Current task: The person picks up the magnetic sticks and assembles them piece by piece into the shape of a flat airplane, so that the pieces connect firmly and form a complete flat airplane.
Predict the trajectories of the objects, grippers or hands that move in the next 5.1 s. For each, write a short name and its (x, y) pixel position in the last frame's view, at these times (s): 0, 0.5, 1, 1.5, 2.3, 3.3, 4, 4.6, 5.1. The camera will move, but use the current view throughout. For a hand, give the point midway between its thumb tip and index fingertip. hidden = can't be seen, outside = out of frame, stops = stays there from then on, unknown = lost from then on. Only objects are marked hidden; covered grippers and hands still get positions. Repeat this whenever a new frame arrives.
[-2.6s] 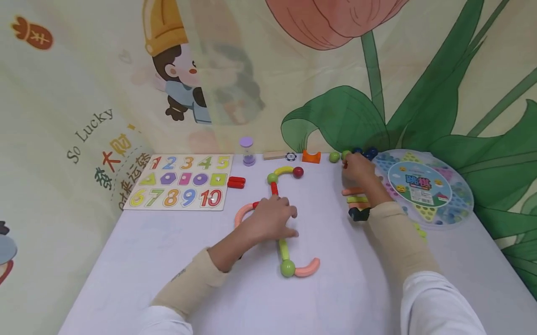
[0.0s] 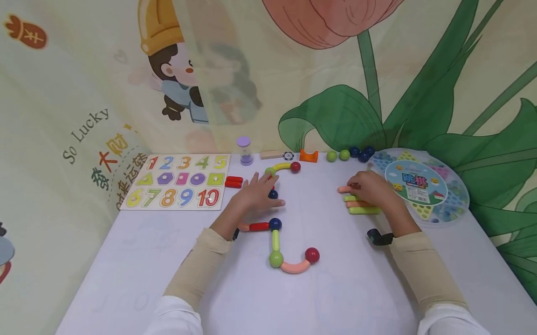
magnetic stick and ball assembly: (274, 207) (273, 207) (273, 207) (273, 207) (273, 207) (273, 207) (276, 220) stops
long pink magnetic stick: (350, 188) (301, 184) (299, 181) stops
long green magnetic stick: (353, 198) (353, 198) (354, 195) (354, 193) (314, 233) (311, 235) stops
green magnetic ball: (331, 156) (331, 156) (331, 156) (331, 156) (331, 156) (331, 156) (329, 157) (306, 199) (300, 194)
right hand: (346, 190) (300, 177) (333, 185) (352, 194) (311, 225) (308, 223) (323, 158) (304, 197) (323, 169)

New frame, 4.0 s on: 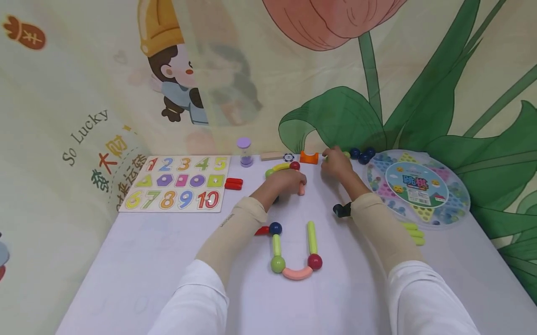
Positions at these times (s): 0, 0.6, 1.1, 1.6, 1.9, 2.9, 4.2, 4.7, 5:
green magnetic ball: (329, 158) (307, 201) (301, 196) stops
green magnetic ball: (347, 155) (347, 155) (347, 155) (338, 160) (317, 201) (309, 218) stops
short red magnetic stick: (233, 187) (233, 187) (233, 187) (233, 187) (233, 187) (233, 187) (290, 194) (285, 196) (286, 196)
short red magnetic stick: (235, 181) (235, 181) (235, 181) (235, 181) (235, 181) (235, 181) (235, 181) (235, 181) (250, 192)
left hand: (303, 189) (296, 184) (297, 186) (295, 270) (282, 250) (256, 208) (288, 195) (273, 199) (248, 185)
right hand: (324, 159) (305, 199) (323, 171) (331, 166) (308, 201) (304, 205) (296, 195) (297, 195) (304, 204)

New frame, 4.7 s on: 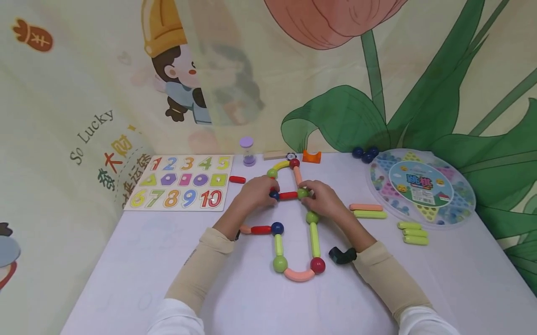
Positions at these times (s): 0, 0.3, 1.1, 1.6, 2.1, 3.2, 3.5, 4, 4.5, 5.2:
red magnetic ball: (317, 265) (317, 265) (317, 265) (317, 265) (309, 267) (303, 263) stops
long green magnetic stick: (315, 240) (315, 240) (315, 240) (315, 240) (309, 242) (300, 238) stops
green magnetic ball: (312, 217) (312, 217) (312, 216) (310, 218) (308, 218) (297, 215) stops
short red magnetic stick: (237, 180) (252, 190) (296, 221) (295, 223) (292, 222) (283, 219) stops
long pink magnetic stick: (366, 207) (366, 207) (366, 207) (366, 207) (366, 207) (359, 206) (360, 206) (356, 201) (312, 189) (314, 191)
long green magnetic stick: (369, 214) (369, 214) (369, 214) (369, 214) (369, 214) (369, 214) (369, 214) (369, 214) (369, 214) (356, 213)
left hand: (276, 199) (250, 185) (296, 224) (290, 218) (278, 214) (275, 214) (275, 211) (274, 207) unknown
right hand: (299, 194) (307, 203) (305, 218) (302, 220) (298, 221) (347, 200) (353, 203) (348, 202) (304, 193) (349, 216)

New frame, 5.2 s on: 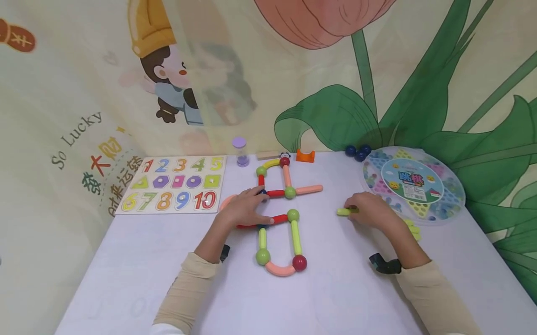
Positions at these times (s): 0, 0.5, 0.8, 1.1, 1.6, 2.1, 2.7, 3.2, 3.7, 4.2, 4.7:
long pink magnetic stick: (309, 190) (309, 190) (307, 193) (308, 198) (309, 199) (312, 197) (313, 196) stops
long green magnetic stick: (351, 212) (306, 211) (307, 212) (310, 209) (311, 209) (311, 209) (311, 209) (315, 207) (316, 204) stops
dark blue magnetic ball: (350, 151) (350, 151) (350, 151) (350, 151) (342, 155) (334, 159) (330, 192) stops
right hand: (343, 215) (302, 210) (304, 202) (308, 207) (338, 160) (332, 166) (322, 197) stops

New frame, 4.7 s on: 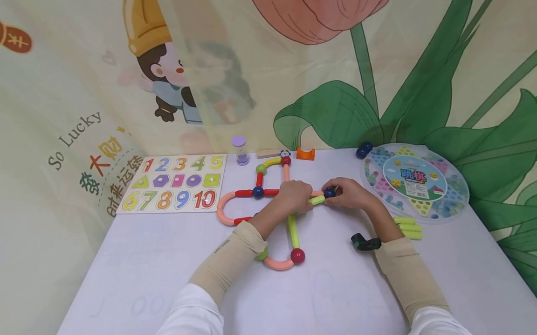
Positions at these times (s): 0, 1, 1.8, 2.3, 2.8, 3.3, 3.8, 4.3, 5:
short green magnetic stick: (404, 221) (404, 221) (364, 202) (340, 190) stops
short green magnetic stick: (409, 228) (409, 228) hidden hidden (411, 231) (375, 219) (342, 197) stops
dark blue magnetic ball: (361, 153) (361, 153) (361, 153) (361, 153) (361, 153) (361, 153) (361, 153) (360, 154) (349, 183)
right hand: (323, 197) (363, 196) (360, 205) (348, 194) (407, 228) (371, 221) (338, 200) (355, 163) (344, 188)

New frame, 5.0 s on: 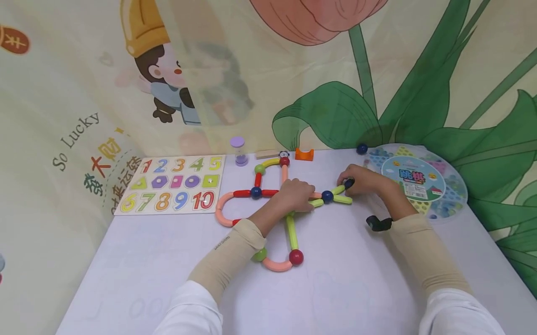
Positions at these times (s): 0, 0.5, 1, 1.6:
dark blue magnetic ball: (362, 149) (360, 150) (359, 171) (358, 197)
right hand: (343, 189) (348, 162) unknown

